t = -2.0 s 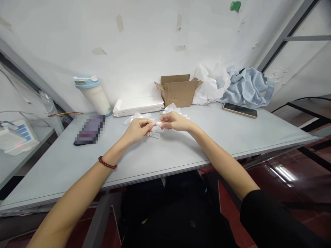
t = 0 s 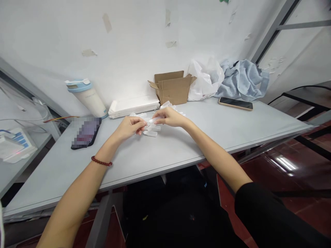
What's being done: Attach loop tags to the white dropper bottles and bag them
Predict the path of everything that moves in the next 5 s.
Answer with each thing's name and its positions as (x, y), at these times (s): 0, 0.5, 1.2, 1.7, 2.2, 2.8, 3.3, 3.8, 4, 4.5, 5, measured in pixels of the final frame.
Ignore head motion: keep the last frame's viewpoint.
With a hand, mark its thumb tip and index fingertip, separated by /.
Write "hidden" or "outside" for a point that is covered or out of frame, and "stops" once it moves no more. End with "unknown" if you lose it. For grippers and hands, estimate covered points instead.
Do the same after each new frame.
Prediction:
white dropper bottle: (151, 121) (150, 120) (145, 123) (144, 120) hidden hidden hidden hidden hidden hidden hidden
white dropper bottle: hidden hidden hidden (174, 121) (162, 121) (156, 125) stops
left hand: (148, 123)/(145, 128) (147, 122)/(144, 127) (145, 123)/(140, 129) (142, 119)/(138, 128) (147, 120)/(147, 126) (153, 124)/(148, 130) (153, 123)/(147, 130) (152, 123)/(147, 129) stops
right hand: (154, 123)/(153, 121) (155, 121)/(154, 121) (169, 115)/(168, 113) (177, 124)/(175, 122) (163, 122)/(164, 122) (158, 129)/(158, 126) (157, 129)/(159, 127) stops

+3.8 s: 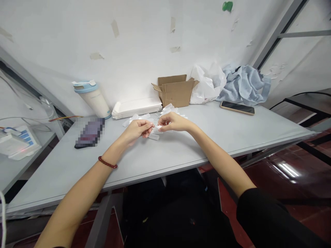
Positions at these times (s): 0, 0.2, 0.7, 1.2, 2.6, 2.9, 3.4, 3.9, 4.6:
white dropper bottle: (159, 127) (158, 127) (158, 127) (157, 127) (152, 123) (153, 124) (153, 124) (153, 121) (150, 119)
left hand: (155, 124)/(150, 131) (155, 125)/(151, 131) (156, 124)/(150, 131) (157, 125)/(152, 130) (150, 121)/(146, 126) (150, 121)/(147, 127) (151, 122)/(148, 127) (149, 119)/(148, 124) (146, 119)/(142, 125)
right hand: (159, 131)/(162, 129) (159, 131)/(162, 129) (159, 130)/(161, 128) (158, 129)/(161, 128) (153, 126)/(161, 130) (153, 127)/(161, 131) (153, 127)/(160, 130) (153, 125)/(160, 129) (163, 122)/(162, 119)

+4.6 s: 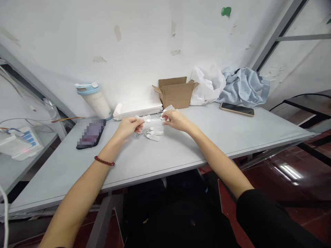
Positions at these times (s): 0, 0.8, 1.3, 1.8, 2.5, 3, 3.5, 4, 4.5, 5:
white dropper bottle: (151, 121) (144, 122) hidden hidden hidden hidden hidden hidden hidden hidden
white dropper bottle: hidden (178, 122) (169, 119) (161, 126) (159, 127) (159, 127) (159, 127) (159, 124) (159, 127) (158, 128)
left hand: (146, 121)/(143, 126) (138, 124)/(142, 122) (143, 124)/(147, 123) (154, 124)/(153, 129) (156, 128)/(155, 132) (156, 127)/(155, 132) (156, 128)/(154, 133) (155, 126)/(154, 131) (155, 128)/(154, 135) (156, 130)/(154, 137)
right hand: (164, 124)/(162, 120) (183, 124)/(179, 121) (173, 122)/(171, 121) (166, 128)/(163, 127) (165, 130)/(162, 128) (165, 129)/(162, 129) (165, 129)/(162, 128) (161, 126)/(160, 126) (163, 127)/(160, 128) (161, 130)/(158, 131)

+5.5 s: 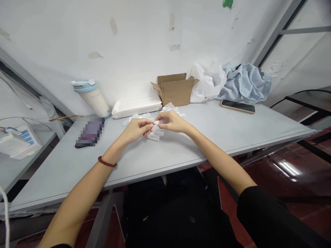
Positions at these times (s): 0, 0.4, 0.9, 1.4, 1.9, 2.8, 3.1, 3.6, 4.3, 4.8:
white dropper bottle: (157, 123) (155, 122) (154, 122) (154, 123) (154, 118) (155, 123) (151, 118) (143, 119) hidden hidden
white dropper bottle: hidden hidden hidden hidden hidden hidden hidden (175, 115) (169, 115) (161, 121)
left hand: (154, 126)/(153, 129) (153, 123)/(151, 128) (152, 124)/(149, 128) (153, 125)/(150, 128) (149, 116)/(149, 122) (153, 125)/(150, 129) (147, 121)/(144, 125) (141, 119)/(140, 124) (145, 120)/(144, 125) (152, 123)/(151, 127)
right hand: (160, 125)/(156, 124) (158, 124)/(156, 122) (157, 121)/(155, 122) (157, 122)/(156, 123) (158, 118)/(157, 118) (157, 123)/(157, 124) (163, 120)/(163, 115) (176, 118)/(175, 115) (170, 118)/(172, 118) (162, 125)/(164, 122)

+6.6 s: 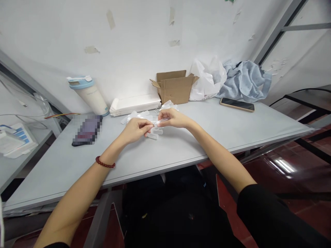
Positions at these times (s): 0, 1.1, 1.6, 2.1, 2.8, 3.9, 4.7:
white dropper bottle: (157, 123) (157, 126) (157, 124) (156, 125) (157, 127) (141, 117) hidden
left hand: (155, 127)/(153, 131) (155, 129)/(154, 133) (155, 127)/(153, 132) (155, 127)/(151, 133) (155, 129)/(152, 135) (137, 116)/(137, 119) (146, 118)/(146, 118)
right hand: (158, 126)/(161, 122) (157, 129)/(161, 125) (156, 128)/(160, 124) (156, 129)/(159, 124) (156, 130)/(159, 127) (174, 115)/(169, 112) (166, 108)/(167, 113)

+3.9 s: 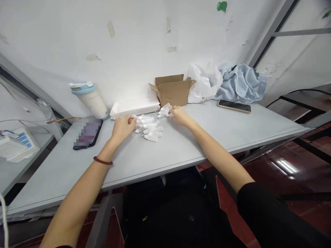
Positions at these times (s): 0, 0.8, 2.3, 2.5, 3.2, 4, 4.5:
white dropper bottle: hidden (163, 113) (158, 122) (158, 122) (155, 122) stops
left hand: (136, 119)/(137, 122) (146, 121)/(146, 121) (156, 126)/(150, 131) (155, 126)/(150, 131) (153, 124)/(151, 128) (153, 124)/(149, 127) (151, 125)/(150, 128)
right hand: (173, 117)/(168, 114) (165, 111)/(166, 116) (159, 117)/(161, 122) (159, 117)/(161, 122) (157, 119)/(159, 122) stops

